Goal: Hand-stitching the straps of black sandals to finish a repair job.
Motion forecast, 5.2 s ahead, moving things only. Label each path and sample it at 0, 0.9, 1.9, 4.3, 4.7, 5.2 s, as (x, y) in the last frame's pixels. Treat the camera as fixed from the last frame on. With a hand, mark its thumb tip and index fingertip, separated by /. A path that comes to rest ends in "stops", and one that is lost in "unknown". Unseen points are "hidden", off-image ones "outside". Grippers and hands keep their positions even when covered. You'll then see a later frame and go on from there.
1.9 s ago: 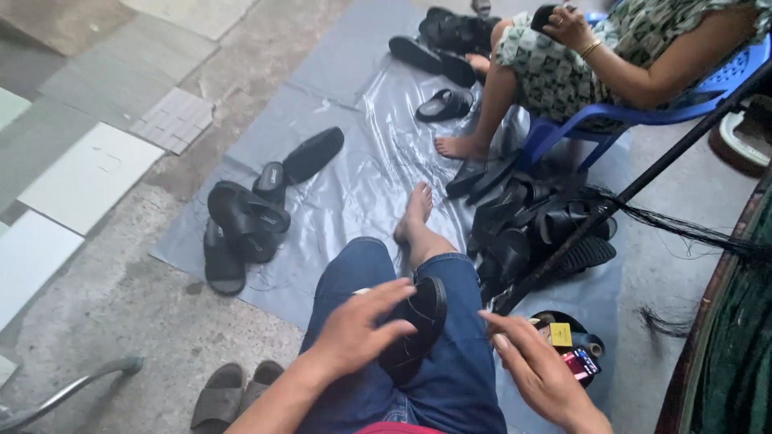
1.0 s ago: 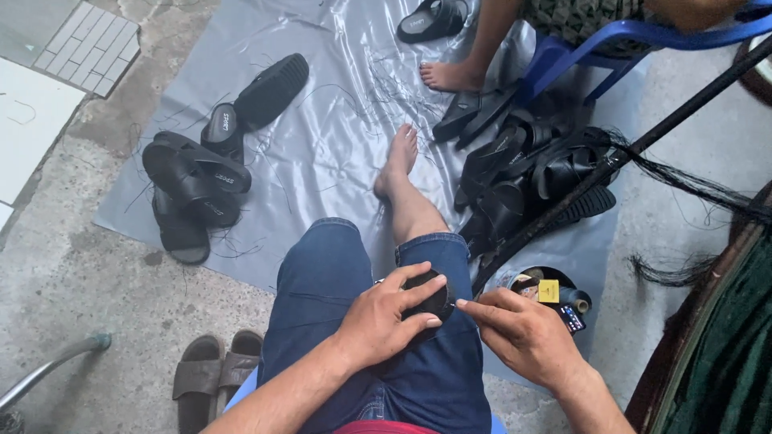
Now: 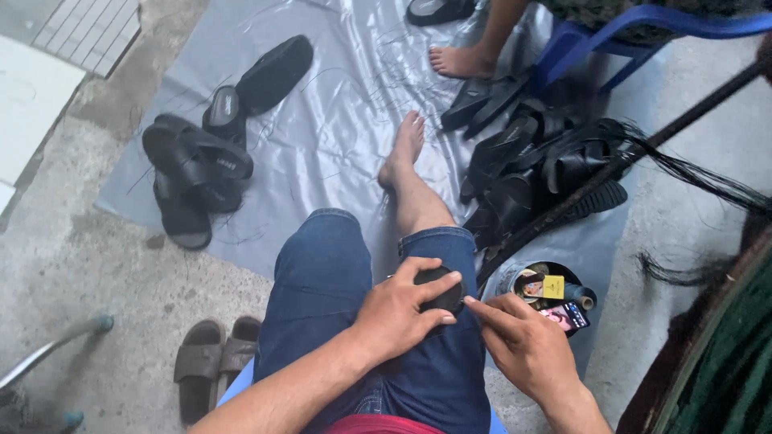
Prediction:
black slide sandal: (434, 299) (432, 299) (407, 326) hidden (402, 365) (406, 340)
stitching awl: (476, 305) (476, 305) (479, 325) hidden (478, 333) (453, 314)
left hand: (450, 319)/(458, 277) (448, 319)/(457, 281) (425, 321)/(424, 274) (348, 317)/(354, 306) (375, 329)/(375, 311) (418, 315)/(409, 300)
right hand: (484, 323)/(466, 300) (483, 316)/(466, 303) (467, 333)/(463, 307) (384, 165)/(420, 114) (456, 366)/(456, 357) (450, 341)/(443, 303)

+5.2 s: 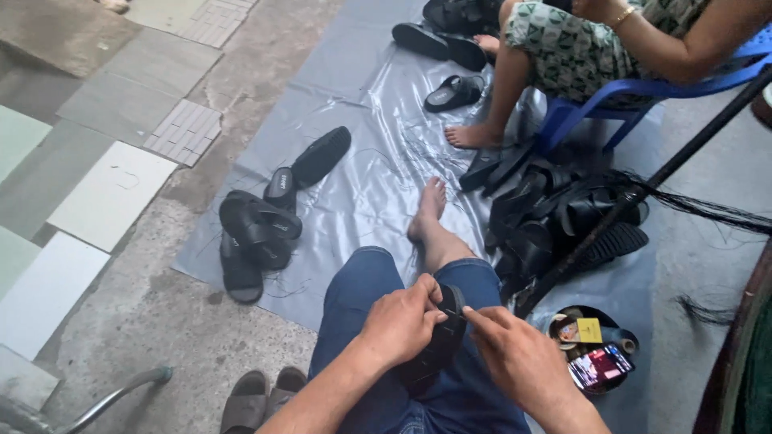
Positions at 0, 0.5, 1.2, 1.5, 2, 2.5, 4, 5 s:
stitching awl: (473, 316) hidden hidden hidden outside (513, 393) (510, 426) hidden
black stitching thread: (448, 309) (442, 326) (437, 325) (443, 334) (455, 352) (470, 373) (424, 385) (411, 382)
left hand: (443, 314)/(435, 302) (437, 333)/(435, 317) (356, 343)/(356, 319) (480, 380)/(492, 352) (486, 356)/(484, 356) (473, 404)/(471, 399) (398, 415)/(409, 417) (335, 393)/(347, 378)
right hand: (473, 338)/(464, 307) (563, 358)/(537, 324) (536, 399)/(520, 359) (534, 413)/(524, 370) (551, 428)/(553, 422) (489, 375)/(476, 372) (523, 367)/(505, 349) unknown

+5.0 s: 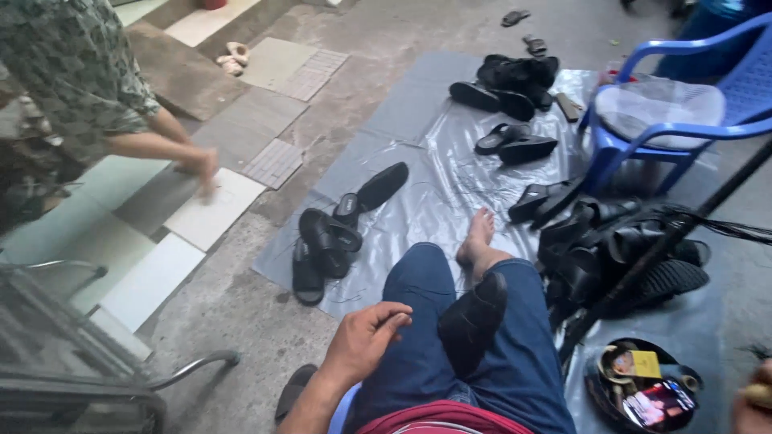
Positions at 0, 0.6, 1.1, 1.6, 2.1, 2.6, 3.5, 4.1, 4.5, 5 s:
stitching awl: hidden hidden hidden (671, 370) (571, 406) (484, 404) (498, 361) (493, 371) (505, 361) (522, 357)
black stitching thread: (464, 319) (468, 320) (471, 320) (469, 321) (466, 324) (430, 384) (456, 339) (456, 376) (459, 376) (464, 362)
left hand: (405, 319)/(413, 314) (376, 356)/(382, 350) (366, 375)/(372, 375) (397, 387)/(397, 376) (387, 386)/(389, 387) (391, 381)/(394, 384) (396, 357)/(413, 350) (450, 395)/(462, 407) (446, 387)/(451, 410) (435, 377)/(439, 397)

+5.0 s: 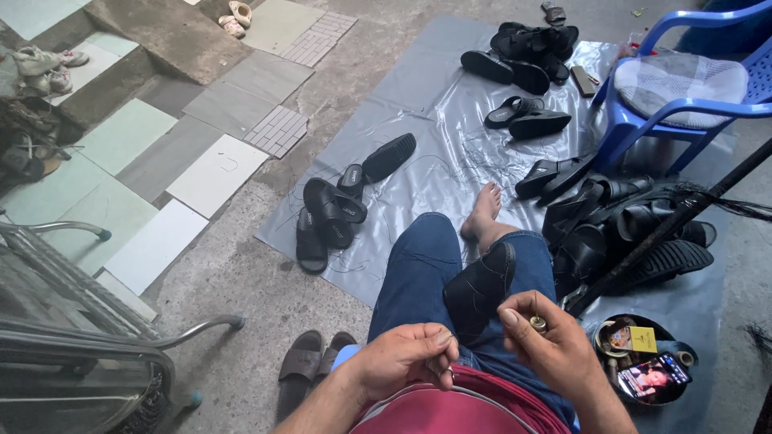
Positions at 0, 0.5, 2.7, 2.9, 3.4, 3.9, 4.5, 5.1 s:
black slide sandal: (479, 289) (479, 289) hidden hidden (501, 279) (507, 291) (509, 264) (507, 259)
stitching awl: (537, 322) (546, 324) hidden hidden (547, 291) (557, 327) (547, 281) (543, 278)
left hand: (449, 338)/(452, 358) (446, 330)/(449, 351) (388, 163)/(407, 173) (239, 217)/(239, 215) (516, 302)/(508, 254) (515, 309)/(527, 277) (520, 280)/(515, 269) (522, 283)/(521, 275)
right hand: (505, 315)/(500, 319) (513, 317)/(507, 323) outside outside/(750, 343) (526, 273)/(519, 265) (533, 309)/(533, 290) (557, 297)/(541, 274) (562, 294)/(539, 269)

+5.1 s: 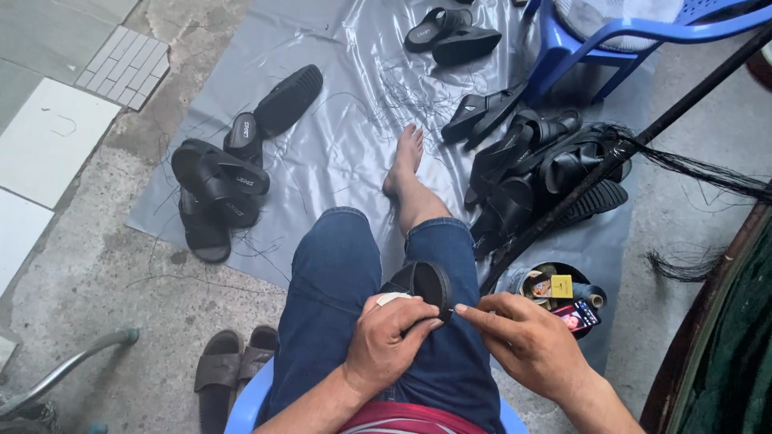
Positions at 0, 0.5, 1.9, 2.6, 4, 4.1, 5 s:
black slide sandal: (419, 295) (420, 293) (414, 273) (419, 288) (429, 296) (429, 296) (415, 290)
stitching awl: (463, 312) (466, 309) (462, 293) (450, 294) stops
black stitching thread: hidden hidden (450, 292) (415, 293) (426, 318) (441, 305) (429, 306)
left hand: (438, 324)/(437, 315) (442, 319)/(441, 312) (447, 300)/(447, 299) (394, 317)/(391, 322) (416, 337)/(416, 340) (434, 312)/(442, 312) (433, 313)/(421, 304)
right hand: (485, 329)/(458, 306) (483, 326)/(456, 302) (474, 303)/(458, 290) (463, 314)/(451, 293) (458, 320)/(445, 299) (461, 320)/(448, 302) (463, 321)/(445, 296)

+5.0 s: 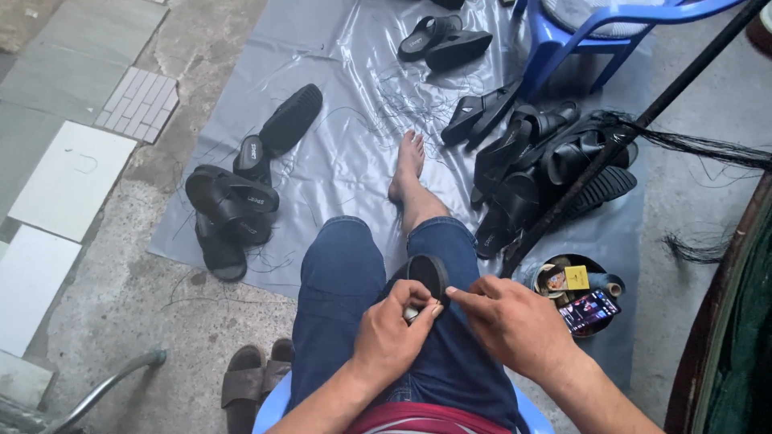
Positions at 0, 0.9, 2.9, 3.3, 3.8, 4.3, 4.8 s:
black slide sandal: (420, 287) (421, 288) (407, 305) (418, 302) (420, 301) stops
stitching awl: (451, 293) (446, 295) hidden (479, 318) (495, 303) (490, 308) (480, 310)
black stitching thread: (434, 301) (433, 293) (403, 302) (425, 300) (453, 298) (446, 303) (460, 294)
left hand: (438, 308)/(426, 299) (421, 298)/(450, 279) (339, 287)/(349, 277) (413, 315)/(424, 290) (410, 309)/(415, 311) (432, 317)/(430, 296) (438, 323)/(430, 274)

